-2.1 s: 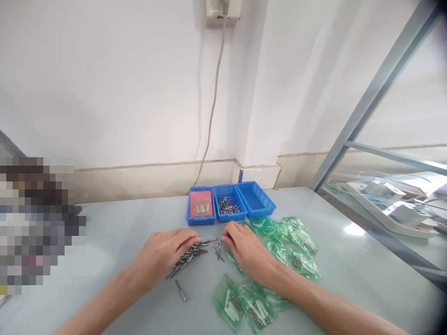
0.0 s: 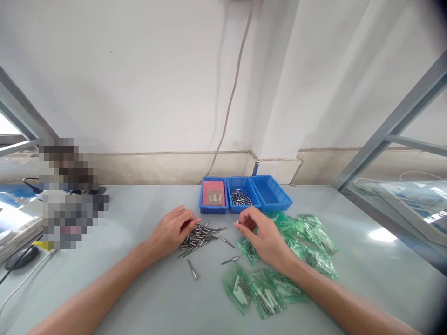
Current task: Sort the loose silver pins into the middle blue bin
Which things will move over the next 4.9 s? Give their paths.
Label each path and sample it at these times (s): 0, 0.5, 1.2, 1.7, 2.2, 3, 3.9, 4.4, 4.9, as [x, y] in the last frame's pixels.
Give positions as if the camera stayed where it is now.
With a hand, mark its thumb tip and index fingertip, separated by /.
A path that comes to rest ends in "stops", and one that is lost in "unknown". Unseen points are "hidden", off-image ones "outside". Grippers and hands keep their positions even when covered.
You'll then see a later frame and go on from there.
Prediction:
left hand: [197, 219]/[190, 228] [197, 219]/[197, 222] [197, 220]/[197, 223] [197, 220]/[196, 223] [197, 220]/[197, 224] [198, 221]/[197, 223] [180, 292]/[183, 300] unknown
right hand: [238, 222]/[242, 225] [240, 216]/[236, 222] [236, 222]/[238, 226] [239, 216]/[238, 221] [245, 206]/[250, 221] [229, 241]/[223, 240] [226, 254]/[221, 249] stops

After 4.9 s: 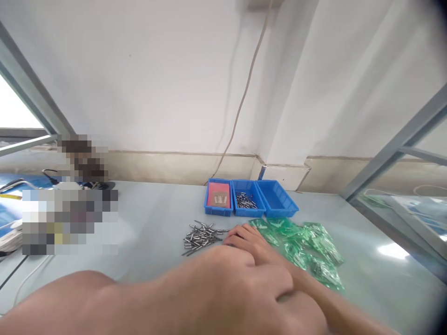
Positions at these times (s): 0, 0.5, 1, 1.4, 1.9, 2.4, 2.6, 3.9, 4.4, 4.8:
silver pin: hidden hidden hidden hidden [233, 229] [243, 216] [238, 221] [237, 216] hidden hidden
right hand: [230, 253]/[221, 251] [230, 245]/[230, 248] [231, 243]/[232, 246] [235, 235]/[233, 240] [238, 227]/[239, 234] [248, 219]/[238, 216] [242, 220]/[237, 223] [240, 218]/[240, 222] [250, 208]/[246, 206] [227, 253]/[214, 247]

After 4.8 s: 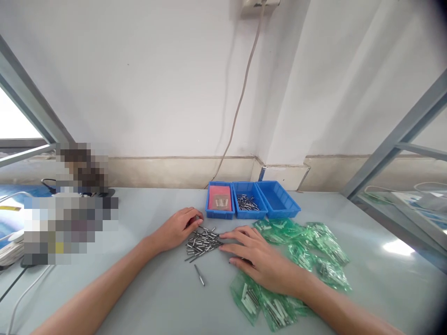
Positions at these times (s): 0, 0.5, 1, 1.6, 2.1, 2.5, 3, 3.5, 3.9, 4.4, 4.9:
silver pin: hidden hidden [234, 234] [234, 232] hidden hidden hidden hidden [239, 230] [244, 228] [245, 218]
left hand: [201, 220]/[203, 223] [201, 220]/[202, 224] [200, 221]/[203, 223] [199, 219]/[197, 227] [198, 217]/[188, 231] [197, 216]/[188, 232] [199, 216]/[191, 231] stops
right hand: [232, 258]/[218, 252] [233, 252]/[226, 252] [241, 234]/[238, 239] [247, 229]/[238, 232] [249, 231]/[240, 235] [248, 233]/[239, 237] [246, 233]/[241, 238] [249, 233]/[239, 236] [248, 230]/[246, 234] [245, 228]/[250, 232] [248, 219]/[242, 222]

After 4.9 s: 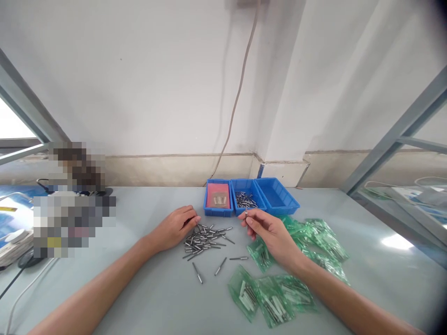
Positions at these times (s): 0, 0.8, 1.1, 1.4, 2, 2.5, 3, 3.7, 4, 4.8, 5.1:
silver pin: [244, 215] [241, 216] [246, 217] [245, 223] [244, 216] [244, 219] [256, 208] hidden hidden hidden hidden
left hand: [199, 216]/[192, 227] [199, 219]/[194, 227] [200, 221]/[198, 225] [200, 222]/[196, 225] [202, 227]/[192, 229] [201, 224]/[189, 229] [199, 224]/[189, 231] [199, 223]/[190, 230] [201, 223]/[191, 229] [199, 220]/[194, 224] [197, 217]/[196, 216]
right hand: [246, 216]/[241, 219] [248, 220]/[242, 224] [248, 219]/[246, 221] [245, 223]/[250, 227] [247, 220]/[245, 224] [248, 220]/[250, 225] [257, 206]/[257, 222] [236, 238]/[233, 231] [234, 246]/[233, 246] [238, 243]/[241, 250] [239, 236]/[235, 241]

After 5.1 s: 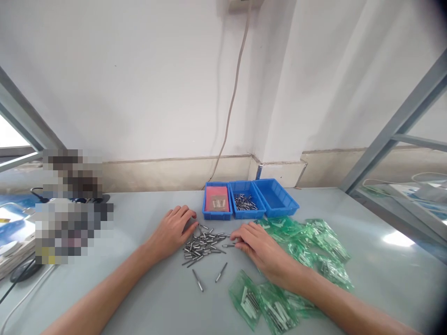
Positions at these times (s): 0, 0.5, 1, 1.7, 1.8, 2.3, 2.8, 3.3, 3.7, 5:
pile of silver pins: [203, 246] [203, 246] [203, 246] [203, 246] [203, 246] [203, 246] [203, 246] [205, 244] [206, 244] [212, 247]
silver pin: hidden [242, 233] [242, 220] [245, 228] [242, 229] [244, 229] [248, 212] hidden hidden hidden
left hand: [196, 222]/[195, 221] [196, 221]/[196, 220] [196, 221]/[197, 221] [196, 222]/[197, 222] [196, 222]/[197, 221] [196, 222]/[196, 223] [198, 223]/[198, 225] [207, 243]/[204, 231] [217, 275]/[210, 232] [221, 297]/[224, 235]
right hand: [239, 240]/[235, 245] [245, 231]/[246, 235] [247, 220]/[245, 224] [248, 228]/[249, 232] [247, 231]/[248, 235] [243, 228]/[247, 234] [249, 215]/[248, 220] [250, 213]/[247, 217] [235, 261]/[230, 252] [235, 262]/[224, 261]

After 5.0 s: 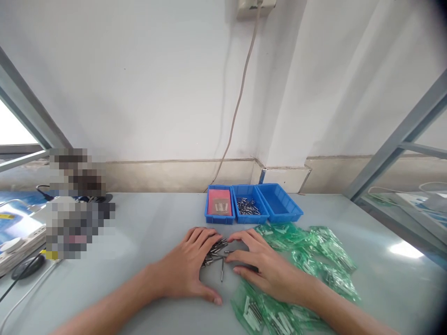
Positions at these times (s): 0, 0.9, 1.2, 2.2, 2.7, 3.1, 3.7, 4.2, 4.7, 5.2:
left hand: [223, 304]/[227, 239] [226, 260]/[230, 249] [230, 258]/[231, 247] [225, 259]/[229, 247] stops
right hand: [237, 268]/[226, 266] [242, 248]/[235, 256] [243, 246]/[240, 252] [246, 236]/[245, 244] [242, 238]/[260, 254] [256, 220]/[259, 233] [247, 228]/[255, 232] [250, 223]/[249, 235] [248, 225]/[253, 234] [244, 235]/[242, 231]

